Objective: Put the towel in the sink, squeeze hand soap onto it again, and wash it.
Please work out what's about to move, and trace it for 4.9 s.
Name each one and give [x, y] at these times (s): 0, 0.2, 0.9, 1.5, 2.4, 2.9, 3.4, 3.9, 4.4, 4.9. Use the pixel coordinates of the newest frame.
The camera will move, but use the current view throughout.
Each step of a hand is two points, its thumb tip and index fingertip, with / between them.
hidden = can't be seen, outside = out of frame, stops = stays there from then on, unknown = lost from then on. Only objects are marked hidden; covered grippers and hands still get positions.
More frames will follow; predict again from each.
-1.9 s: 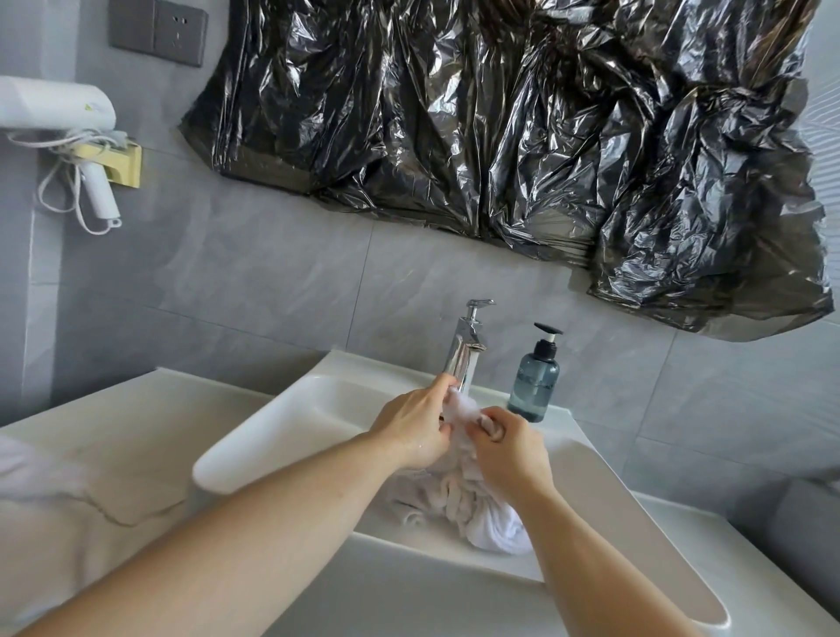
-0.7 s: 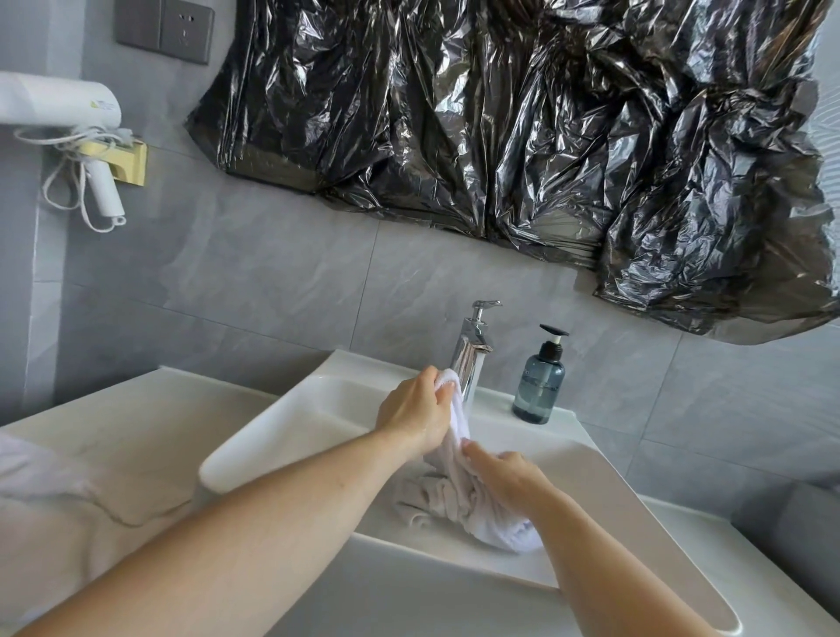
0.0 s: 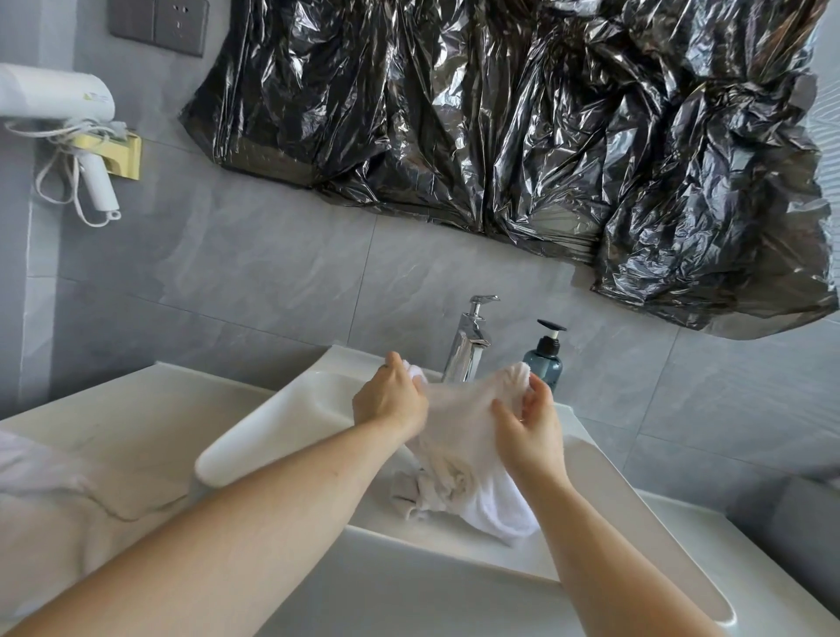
white towel: [466, 453] [459, 465] [446, 468] [460, 470] [460, 462] [462, 466] [458, 464] [457, 470] [459, 469] [462, 459]
left hand: [414, 370]/[401, 371] [423, 412]/[402, 384] [432, 361]/[428, 372] [455, 412]/[454, 400] [441, 436]/[434, 403] [453, 452]/[449, 400] [439, 406]/[448, 407] [445, 402]/[453, 405] [465, 396]/[437, 393] [442, 433]/[434, 433]
right hand: [501, 401]/[515, 376] [480, 421]/[496, 377] [461, 442]/[461, 454] [481, 412]/[483, 388] [486, 415]/[479, 395] [480, 411]/[476, 381] [476, 412]/[464, 391] [476, 416]/[459, 390] [474, 411]/[477, 408] [489, 400]/[498, 374]

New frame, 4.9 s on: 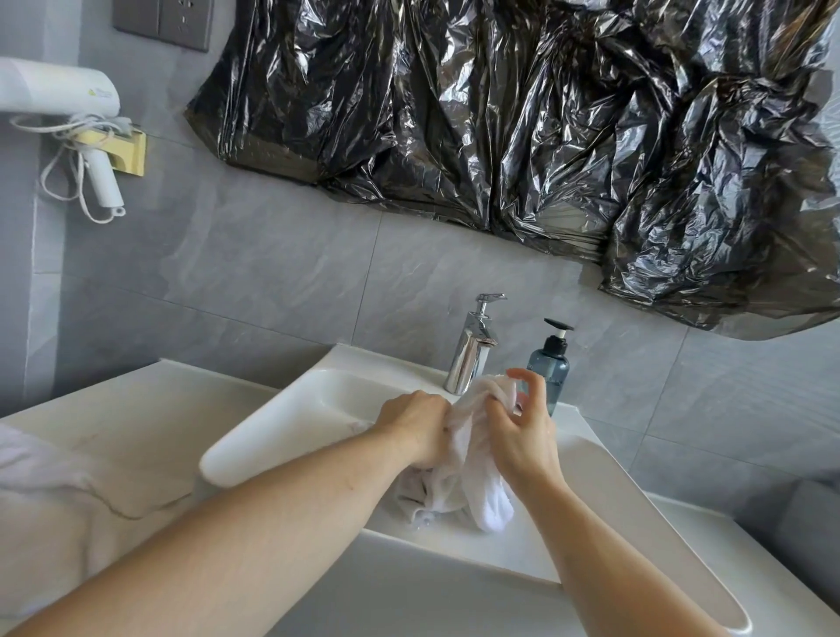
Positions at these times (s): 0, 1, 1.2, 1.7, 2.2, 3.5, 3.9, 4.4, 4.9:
white towel: [469, 460] [466, 470] [458, 460] [463, 469] [454, 460] [456, 444] [451, 445] [449, 438] [448, 445]
left hand: [448, 433]/[440, 432] [442, 404]/[460, 396] [468, 366]/[470, 373] [469, 401]/[464, 396] [456, 385]/[464, 383] [449, 402]/[417, 406] [445, 426]/[442, 420] [442, 371]/[441, 379] [442, 390]/[447, 403]
right hand: [496, 399]/[505, 373] [496, 404]/[486, 401] [467, 428]/[490, 428] [487, 412]/[507, 438] [472, 426]/[496, 418] [487, 375]/[484, 400] [468, 395]/[458, 389] [475, 398]/[492, 418] [489, 400]/[497, 396]

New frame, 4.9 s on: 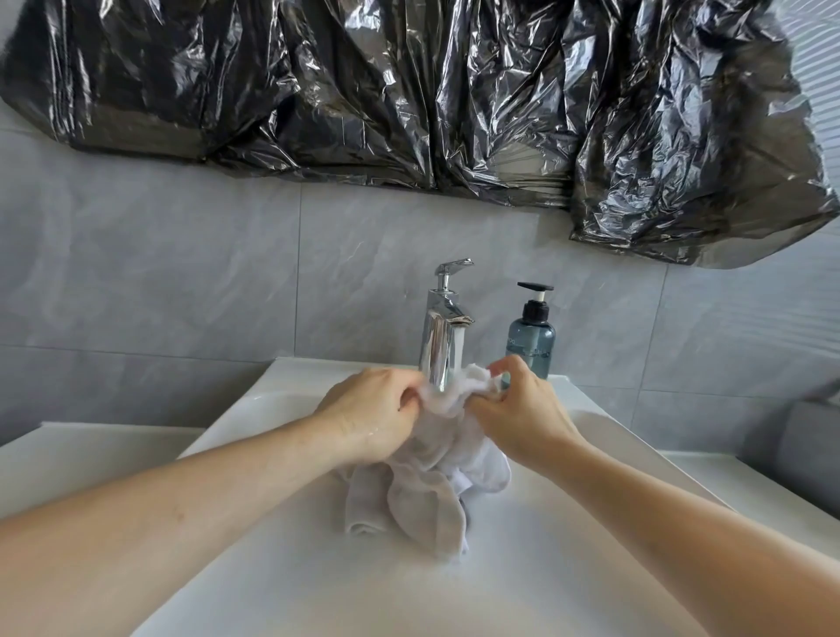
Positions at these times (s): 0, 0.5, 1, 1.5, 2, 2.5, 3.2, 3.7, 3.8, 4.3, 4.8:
white towel: [436, 460] [431, 452] [444, 462] [425, 453] [450, 450] [453, 451] [450, 440] [439, 439] [440, 435] [463, 438] [456, 439]
left hand: [416, 392]/[424, 406] [399, 362]/[393, 388] [449, 449]/[413, 439] [431, 380]/[416, 392] [428, 423]/[422, 420] [463, 417]/[446, 389] [445, 393]/[423, 393] [411, 378]/[401, 393] [416, 365]/[404, 385] [466, 458]/[447, 401] [432, 468]/[422, 433]
right hand: [475, 392]/[483, 385] [448, 385]/[498, 419] [492, 377]/[458, 366] [441, 410]/[457, 422] [483, 393]/[476, 385] [484, 399]/[477, 407] [458, 388]/[461, 385] [504, 412]/[476, 384] [477, 424]/[471, 389] [494, 392]/[485, 392] [484, 414]/[476, 394]

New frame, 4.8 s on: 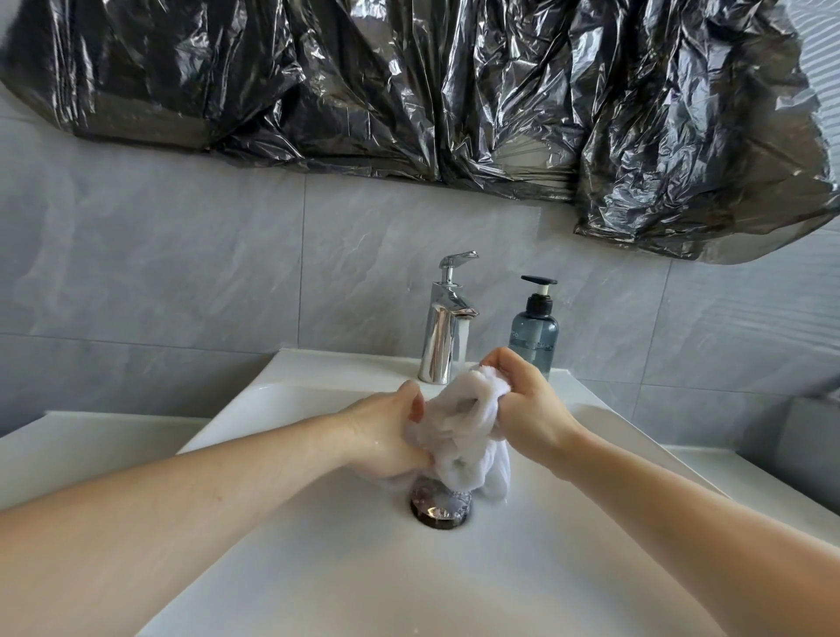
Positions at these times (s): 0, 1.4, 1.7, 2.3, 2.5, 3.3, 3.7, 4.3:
white towel: [459, 431] [448, 433] [443, 432] [441, 424] [444, 452] [449, 428] [455, 434] [488, 449]
left hand: [435, 459]/[426, 425] [434, 496]/[432, 442] [397, 477]/[400, 471] [399, 380]/[419, 360] [406, 422]/[427, 399] [400, 394]/[407, 383] [429, 423]/[411, 383] [405, 427]/[422, 421]
right hand: [487, 406]/[480, 386] [481, 386]/[462, 375] [501, 396]/[476, 387] [434, 470]/[454, 396] [475, 450]/[462, 445] [468, 461]/[476, 421] [453, 414]/[460, 414] [499, 382]/[506, 379]

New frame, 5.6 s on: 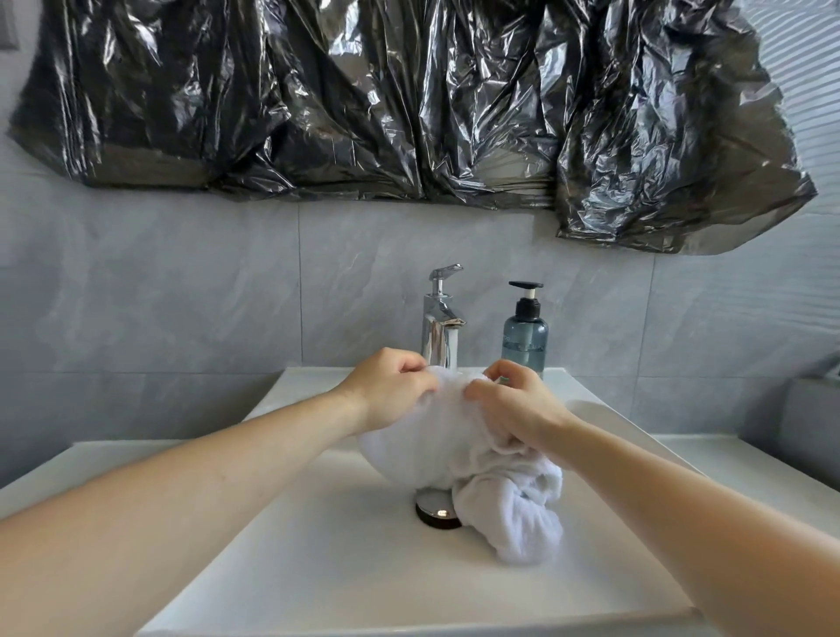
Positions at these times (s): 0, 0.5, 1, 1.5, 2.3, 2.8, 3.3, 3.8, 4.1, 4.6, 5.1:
white towel: [462, 453] [463, 457] [445, 454] [468, 470] [467, 464] [473, 473] [459, 458] [465, 468] [452, 453] [452, 445] [422, 438]
left hand: [437, 380]/[423, 397] [415, 362]/[390, 392] [397, 346]/[389, 381] [446, 424]/[435, 404] [399, 390]/[389, 376] [436, 407]/[435, 403] [390, 364]/[385, 386] [437, 415]/[435, 409] [417, 379]/[393, 398] [425, 425]/[432, 380] [390, 369]/[382, 386]
right hand: [465, 388]/[481, 389] [472, 383]/[461, 378] [473, 408]/[486, 425] [476, 395]/[466, 395] [487, 404]/[474, 406] [477, 395]/[469, 384] [475, 421]/[489, 444] [465, 385]/[455, 383] [442, 446]/[465, 424] [484, 409]/[453, 396] [435, 470]/[445, 452]

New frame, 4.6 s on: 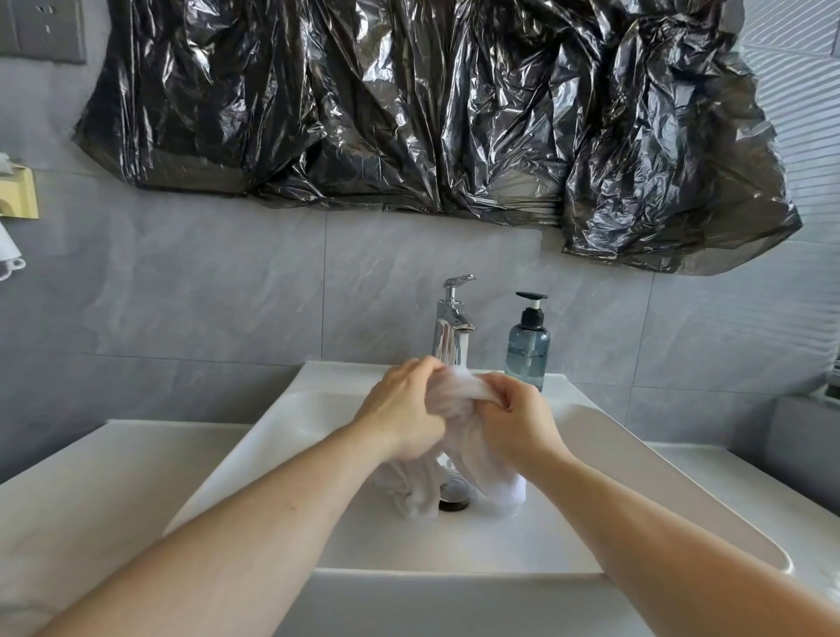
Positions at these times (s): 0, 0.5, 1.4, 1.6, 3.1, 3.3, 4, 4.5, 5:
white towel: [459, 436] [433, 429] [427, 425] [434, 425] [437, 435] [439, 448] [445, 447] [439, 430] [449, 452]
left hand: [435, 418]/[443, 378] [407, 366]/[399, 381] [407, 366]/[409, 371] [415, 368]/[406, 385] [429, 376]/[407, 385] [451, 406]/[447, 384] [465, 417]/[457, 414] [440, 356]/[428, 366] [436, 414]/[428, 424]
right hand: [489, 406]/[462, 393] [443, 457]/[452, 443] [470, 419]/[474, 399] [489, 412]/[484, 420] [477, 390]/[478, 397] [481, 387]/[481, 392] [481, 386]/[480, 391] [456, 433]/[451, 402] [489, 405]/[486, 382]

